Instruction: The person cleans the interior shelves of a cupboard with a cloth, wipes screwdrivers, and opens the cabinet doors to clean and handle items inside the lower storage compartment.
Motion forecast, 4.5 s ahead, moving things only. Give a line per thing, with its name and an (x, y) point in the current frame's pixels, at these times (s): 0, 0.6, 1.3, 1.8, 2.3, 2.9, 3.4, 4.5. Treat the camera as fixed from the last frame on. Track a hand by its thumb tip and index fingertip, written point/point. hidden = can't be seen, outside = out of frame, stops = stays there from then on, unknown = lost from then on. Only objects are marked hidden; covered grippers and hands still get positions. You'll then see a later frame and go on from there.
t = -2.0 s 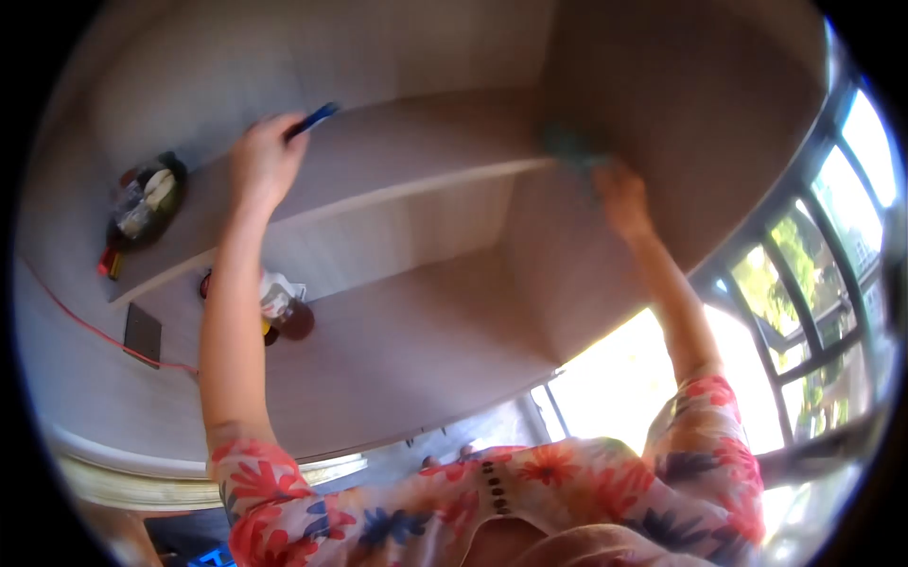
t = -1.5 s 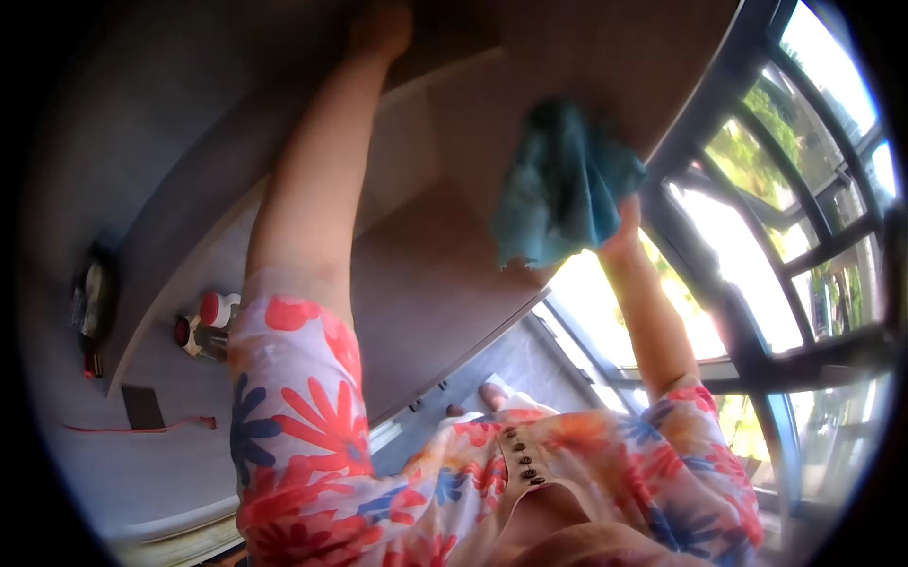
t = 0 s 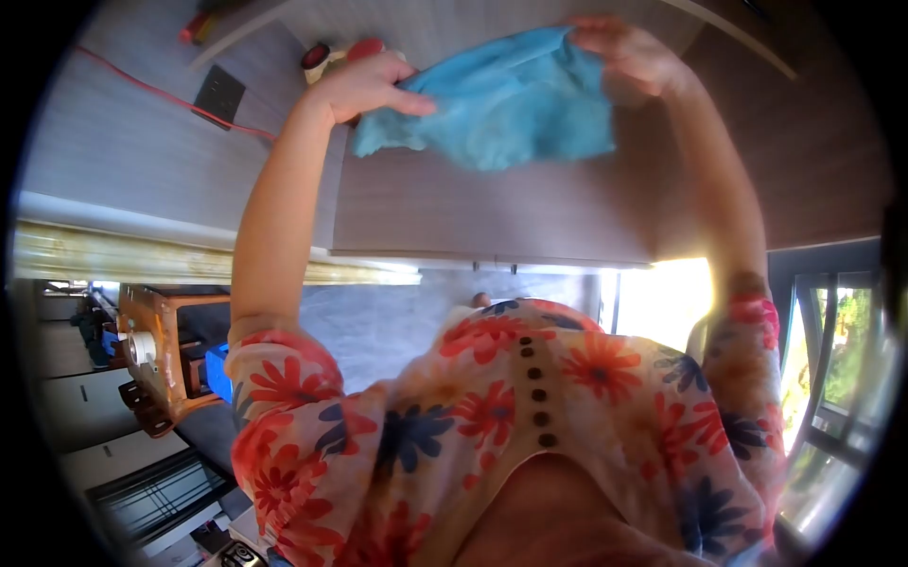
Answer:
blue cleaning cloth: (504, 102) (485, 90) (440, 96) (428, 110) (695, 105) hidden hidden hidden
left hand: (427, 111)/(426, 104) (386, 71)/(392, 73) (399, 54)/(430, 54) (385, 55)/(437, 51) unknown
right hand: (572, 38)/(563, 31) (589, 40)/(579, 41) (433, 173)/(411, 143) (486, 128)/(479, 76) (765, 20)/outside unknown

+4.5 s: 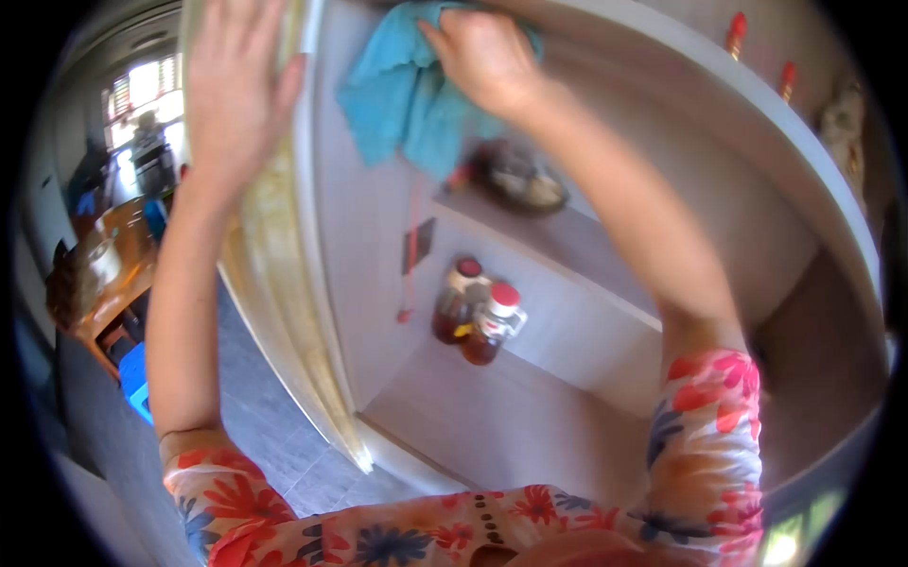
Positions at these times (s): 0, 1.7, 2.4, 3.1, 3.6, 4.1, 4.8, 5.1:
blue cleaning cloth: (411, 96) (731, 240) (839, 362) (842, 357) (845, 350) (472, 107) (842, 334) (654, 150)
left hand: (278, 58)/outside (309, 59)/outside (332, 56)/outside unknown
right hand: (432, 34)/(455, 44) (750, 164)/(759, 178) (863, 329)/(864, 348) unknown

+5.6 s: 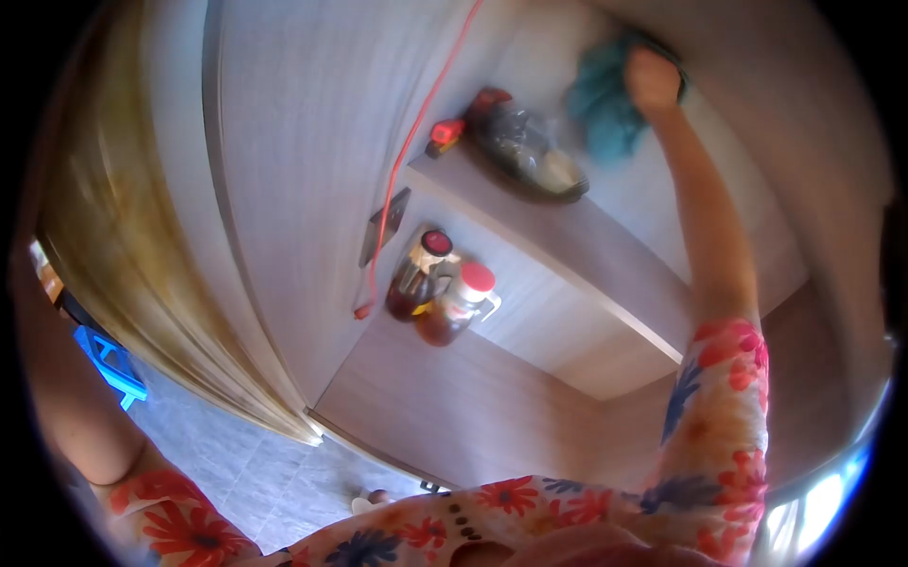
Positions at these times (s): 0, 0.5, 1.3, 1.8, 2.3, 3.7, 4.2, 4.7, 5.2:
blue cleaning cloth: (604, 99) (526, 55) (516, 59) (497, 82) (486, 201) (417, 486) (361, 59) (481, 14) (445, 53)
red cord: (402, 153) (402, 153) (402, 153) (402, 153) (402, 153) (501, 191) (515, 192) (670, 190) (662, 203)
right hand: (634, 58)/(634, 60) (542, 15)/(542, 13) (528, 18)/(535, 23) (479, 32)/(483, 31) (490, 189)/(483, 191) (493, 244)/(475, 220) (507, 194)/(487, 194) (631, 208)/(615, 174) (620, 209)/(608, 183)

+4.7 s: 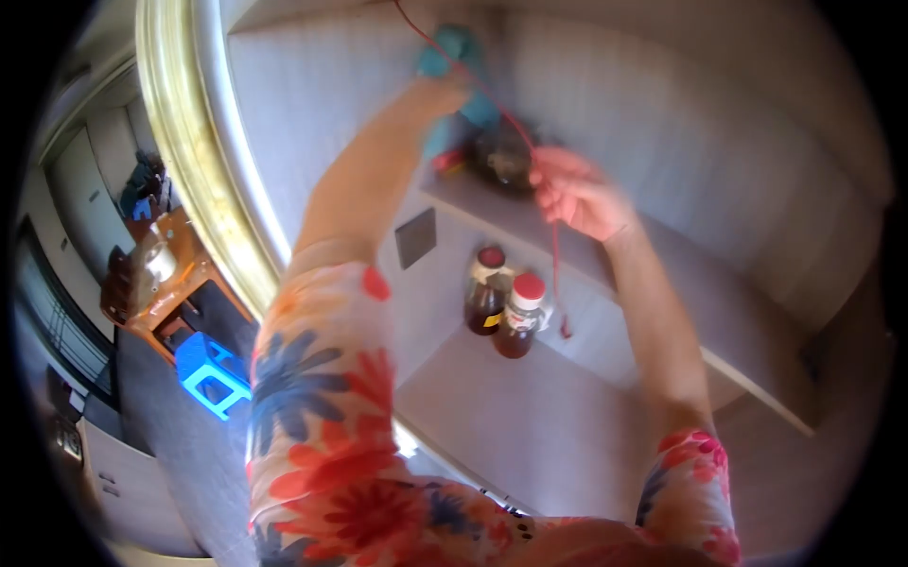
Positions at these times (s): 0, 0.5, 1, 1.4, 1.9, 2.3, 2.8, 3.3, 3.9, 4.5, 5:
blue cleaning cloth: (454, 64) (420, 107) (487, 57) (330, 127) (338, 135) (342, 129) (342, 128) (423, 123) (444, 122) (457, 123) (481, 46)
red cord: (531, 147) (530, 159) (516, 157) (539, 155) (397, 207) (397, 207) (401, 198) (443, 207) (470, 212) (487, 216) (476, 199)
dark oval tray with plastic packets: (504, 156) (504, 156) (504, 156) (504, 156) (519, 161) (541, 172) (574, 194) stops
left hand: (448, 103)/(454, 104) (433, 128)/(438, 130) (470, 102)/(472, 102) (315, 160)/(318, 155) (322, 151)/(325, 148) (329, 146)/(334, 141) (329, 146)/(337, 139) (411, 146)/(413, 151) (442, 147)/(442, 149) (444, 148)/(445, 150) (458, 102)/(458, 102)
right hand: (558, 180)/(537, 156) (558, 186)/(543, 166) (550, 189)/(538, 175) (560, 166)/(549, 170) (551, 188)/(559, 183) (575, 209)/(588, 208) (401, 223)/(415, 191) (488, 292)/(470, 287) (498, 274)/(494, 277) (502, 270)/(496, 273) (495, 275)/(490, 279)

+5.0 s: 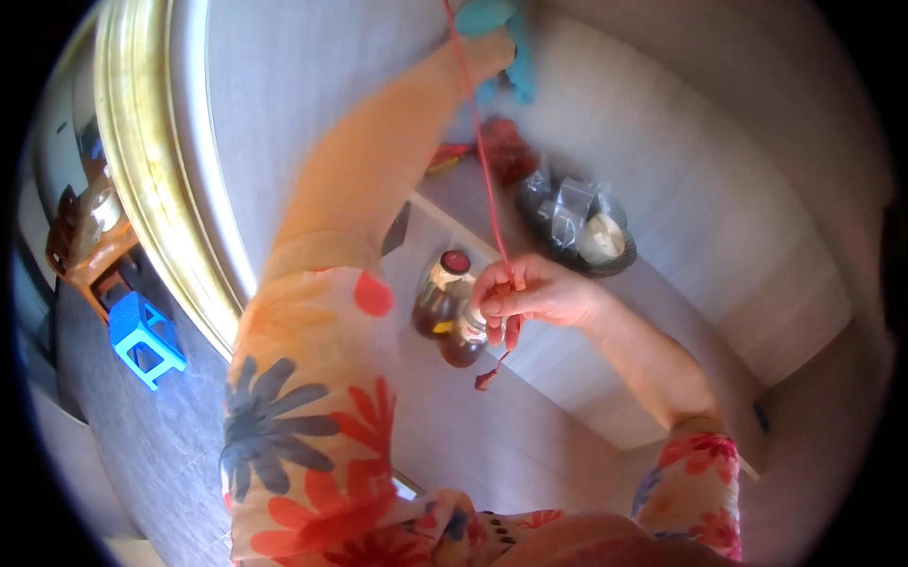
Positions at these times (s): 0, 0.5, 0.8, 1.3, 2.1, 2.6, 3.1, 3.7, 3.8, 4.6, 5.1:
blue cleaning cloth: (504, 35) (489, 54) (520, 40) (518, 39) (330, 76) (468, 47) (474, 39) (326, 34) (370, 34) (516, 32) (474, 77)
red cord: (494, 220) (491, 222) (495, 217) (500, 224) (505, 232) (503, 225) (504, 235) (504, 237) (507, 242) (496, 219) (502, 233)
left hand: (460, 89)/(459, 90) (481, 66)/(482, 64) (515, 59)/(513, 59) (519, 64)/(516, 63) (315, 85)/(315, 83) (447, 62)/(446, 62) (450, 72)/(448, 70) (295, 68)/(290, 70) (337, 59)/(334, 59) (511, 62)/(516, 53) (466, 118)/(466, 115)

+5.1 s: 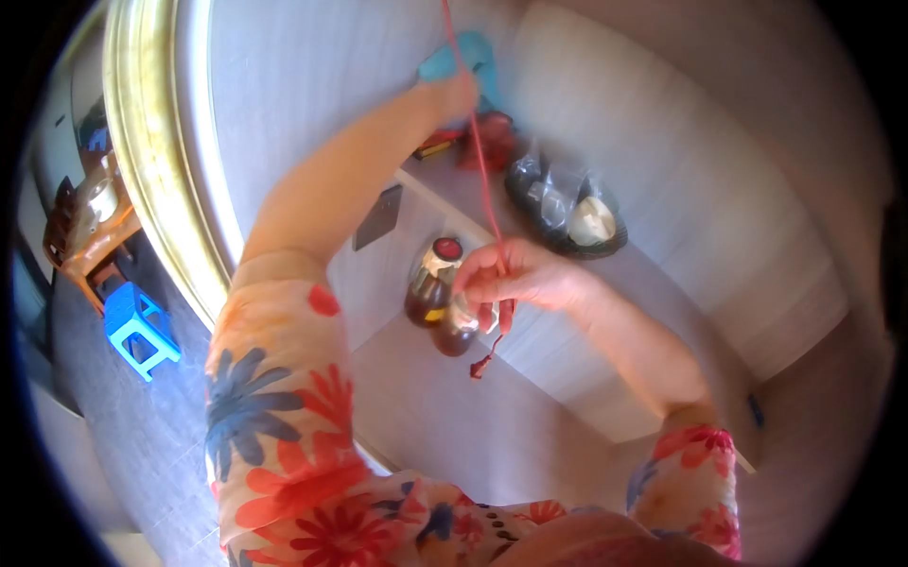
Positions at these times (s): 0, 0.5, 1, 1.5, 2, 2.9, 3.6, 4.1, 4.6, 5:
blue cleaning cloth: (468, 64) (494, 61) (515, 43) (512, 35) (489, 72) (298, 47) (418, 48) (492, 31) (360, 135) (379, 157)
left hand: (460, 103)/(459, 101) (495, 95)/(493, 93) (512, 74)/(509, 74) (511, 66)/(508, 67) (488, 99)/(484, 100) (283, 69)/(280, 77) (407, 77)/(402, 78) (465, 57)/(471, 54) (341, 183)/(339, 183) (355, 206)/(353, 206)

